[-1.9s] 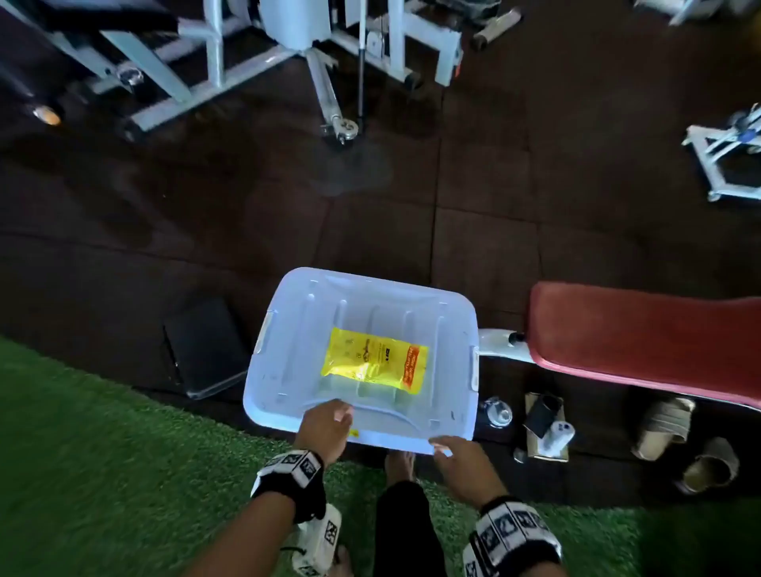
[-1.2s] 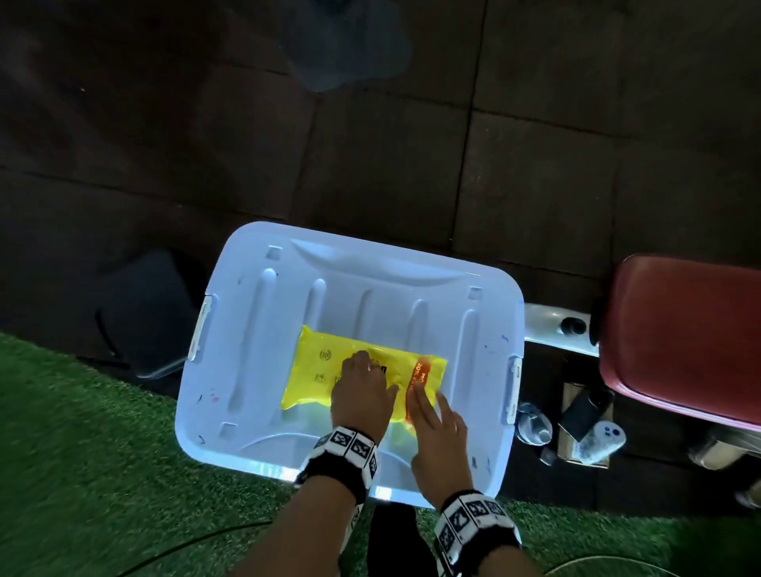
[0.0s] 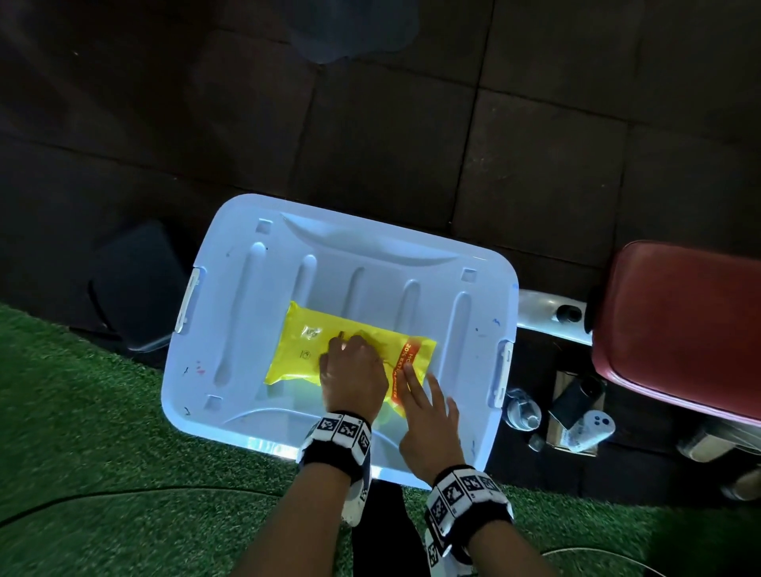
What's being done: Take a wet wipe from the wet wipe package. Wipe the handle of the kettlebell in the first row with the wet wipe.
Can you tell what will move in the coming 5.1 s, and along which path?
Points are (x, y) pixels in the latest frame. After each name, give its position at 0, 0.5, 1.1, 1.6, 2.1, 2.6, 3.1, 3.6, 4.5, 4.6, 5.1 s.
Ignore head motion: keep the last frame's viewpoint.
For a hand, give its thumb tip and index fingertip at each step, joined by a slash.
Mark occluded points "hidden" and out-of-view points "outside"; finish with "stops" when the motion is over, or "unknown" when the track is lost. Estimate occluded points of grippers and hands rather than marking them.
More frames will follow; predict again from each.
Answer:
yellow wet wipe package: (351, 356) (354, 357) (349, 358) (351, 364) (350, 359) (353, 374) (379, 425) hidden hidden hidden hidden
white wet wipe: hidden hidden (349, 354) (402, 371) (426, 378) (457, 416) outside outside outside outside outside
left hand: (375, 375)/(371, 375) (292, 346)/(292, 350) (296, 346)/(295, 351) (299, 349)/(297, 352) (385, 393)/(372, 375) (388, 414)/(375, 349) outside outside outside outside outside
right hand: (418, 436)/(403, 369) (408, 427)/(400, 370) (355, 353)/(355, 356) (455, 374)/(461, 381) (414, 375)/(419, 374) (452, 416)/(458, 409) outside outside outside outside outside

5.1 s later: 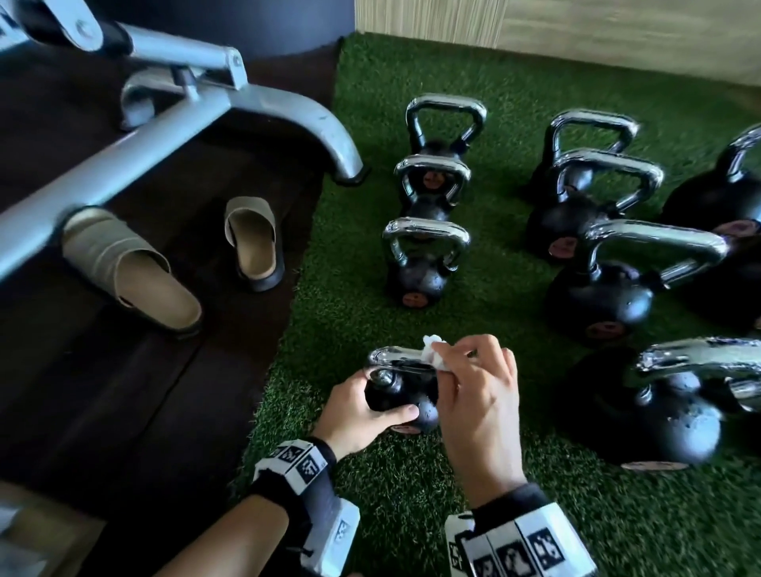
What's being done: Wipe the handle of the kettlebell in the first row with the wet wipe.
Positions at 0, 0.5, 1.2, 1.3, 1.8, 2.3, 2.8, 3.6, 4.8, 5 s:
white wet wipe: (434, 352) (471, 363) (475, 403) (476, 405) (455, 414) (428, 384) (417, 345) (364, 376) (396, 345) (402, 336)
small black kettlebell with chrome handle: (405, 390) (411, 390) (417, 390) (417, 390) (422, 386) (422, 386) (421, 392) (417, 388) (408, 382) (410, 384)
left hand: (415, 411)/(392, 382) (416, 411)/(395, 380) (417, 411)/(392, 383) (415, 408)/(393, 396) (438, 383)/(460, 396) (413, 376)/(424, 360) (406, 364)/(420, 357) (361, 384)/(362, 365) (398, 341)/(401, 334) (402, 326)/(402, 321)
right hand: (452, 366)/(436, 345) (479, 369)/(472, 355) (474, 389)/(464, 405) (470, 392)/(458, 407) (451, 426)/(468, 397) (453, 399)/(466, 342) (424, 396)/(440, 390) (430, 400)/(441, 393) (409, 390)/(416, 368) (410, 392)/(417, 370)

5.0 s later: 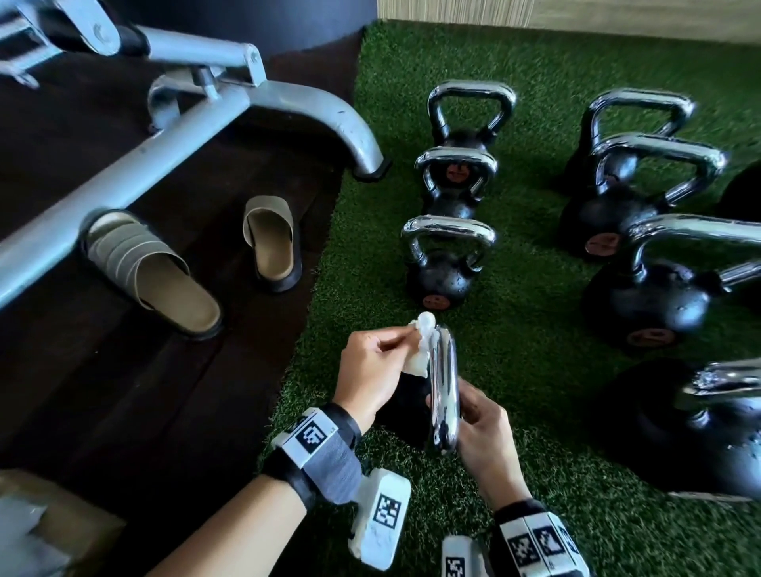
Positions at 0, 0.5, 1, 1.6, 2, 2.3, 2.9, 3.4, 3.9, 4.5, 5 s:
white wet wipe: (420, 344) (427, 369) (417, 439) (402, 422) (389, 377) (413, 363) (458, 346) (459, 341) (447, 347) (428, 385) (421, 431)
small black kettlebell with chrome handle: (428, 396) (431, 395) (432, 390) (433, 396) (433, 396) (433, 396) (435, 393) (433, 393) (430, 382) (423, 370) (418, 382)
left hand: (420, 333)/(420, 328) (421, 372)/(418, 360) (414, 441)/(416, 427) (397, 425)/(407, 410) (388, 377)/(394, 361) (398, 351)/(394, 347) (447, 434)/(434, 354) (440, 442)/(439, 360) (437, 422)/(449, 383) (444, 410)/(439, 378) (407, 435)/(426, 374)
right hand: (429, 403)/(437, 377) (427, 405)/(439, 378) (424, 405)/(436, 379) (464, 361)/(455, 351) (414, 386)/(407, 351) (423, 371)/(425, 341) (445, 357)/(448, 374) (455, 348)/(450, 354) (450, 359)/(447, 345) (432, 381)/(434, 374) (416, 404)/(405, 401)

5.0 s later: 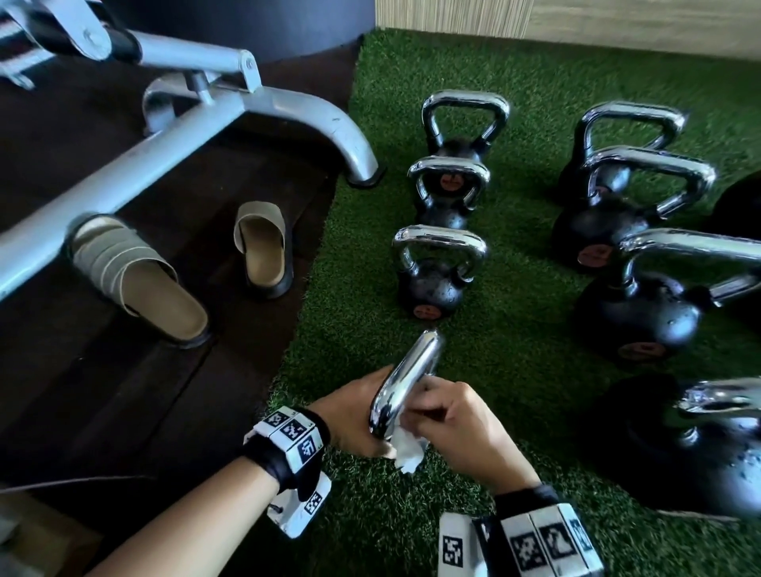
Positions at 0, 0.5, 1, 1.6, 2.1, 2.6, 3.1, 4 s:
white wet wipe: (408, 446) (401, 387) (424, 405) (411, 384) (450, 347) (486, 419) (512, 366) (447, 237)
small black kettlebell with chrome handle: (405, 396) (413, 407) (412, 409) (415, 412) (407, 411) (421, 410) (418, 404) hidden
small black kettlebell with chrome handle: (434, 274) (434, 274) (434, 274) (434, 274) (434, 274) (434, 274) (434, 274) (428, 255)
left hand: (395, 450)/(414, 387) (412, 444)/(425, 404) (408, 453)/(426, 371) (408, 457)/(426, 374) (413, 454)/(391, 378) (392, 407)/(401, 377) (353, 389)/(387, 368) (434, 294)/(421, 268)
right hand: (403, 418)/(392, 415) (412, 396)/(398, 389) (432, 387)/(421, 377) (436, 380)/(436, 385) (469, 357)/(443, 328) (458, 431)/(466, 388) (510, 406)/(488, 357) (456, 240)/(450, 240)

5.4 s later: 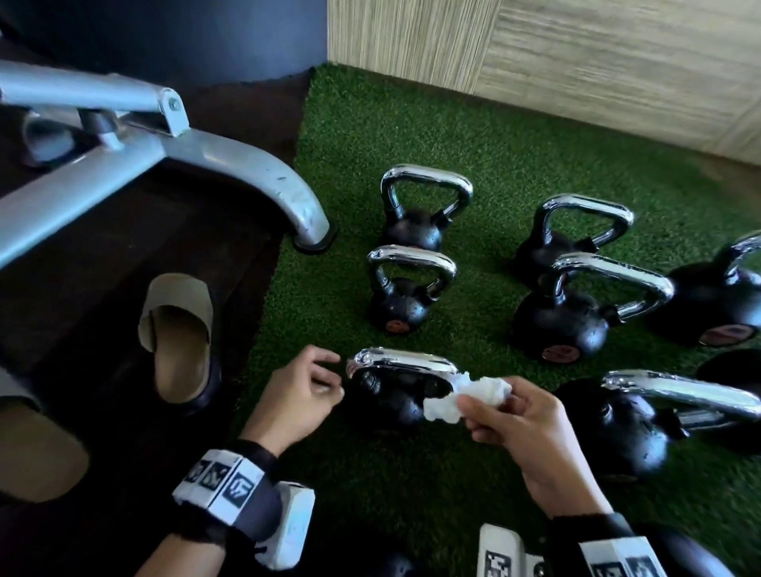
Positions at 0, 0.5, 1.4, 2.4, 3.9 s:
white wet wipe: (464, 399) (390, 385) (360, 357) (377, 356) (393, 387)
left hand: (345, 395)/(342, 368) (386, 352)/(405, 355) (351, 361)/(355, 342) (379, 353)/(376, 338) (399, 397)/(391, 393)
right hand: (460, 407)/(474, 396) (387, 383)/(392, 363) (418, 399)/(430, 396) (449, 439)/(426, 430) (395, 410)/(397, 386)

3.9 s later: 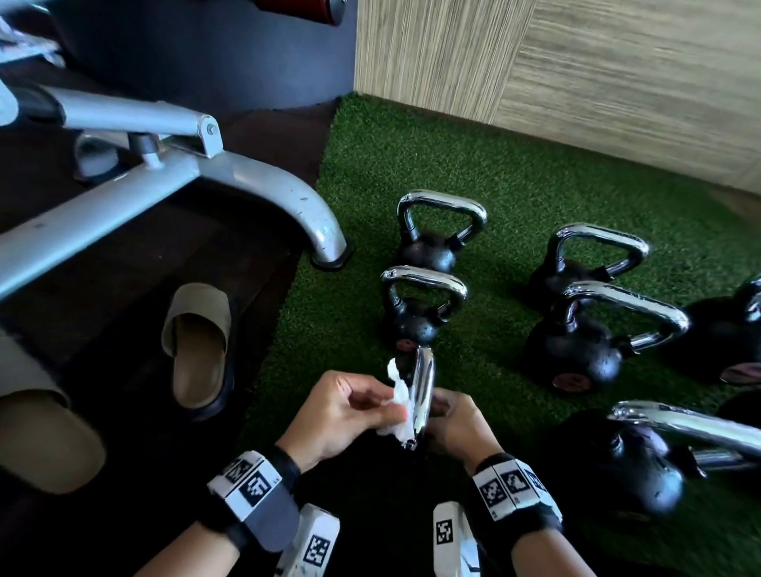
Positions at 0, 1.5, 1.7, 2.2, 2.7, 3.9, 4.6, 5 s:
white wet wipe: (400, 404) (425, 373) (458, 373) (424, 378) (428, 344) (390, 391) (383, 403) (395, 386)
small black kettlebell with chrome handle: (414, 402) (410, 410) (410, 410) (407, 405) (403, 403) (388, 382) (384, 393) (386, 392)
left hand: (404, 414)/(397, 410) (383, 363)/(380, 349) (388, 475)/(391, 369) (415, 451)/(410, 364) (411, 452)/(404, 364) (402, 432)/(402, 398) (401, 443)/(393, 389) (400, 443)/(402, 378)
right hand: (401, 429)/(404, 405) (423, 376)/(427, 355) (449, 390)/(456, 360) (418, 383)/(419, 371) (428, 363)/(426, 344) (387, 410)/(394, 396) (383, 409)/(370, 406) (391, 401)/(386, 383)

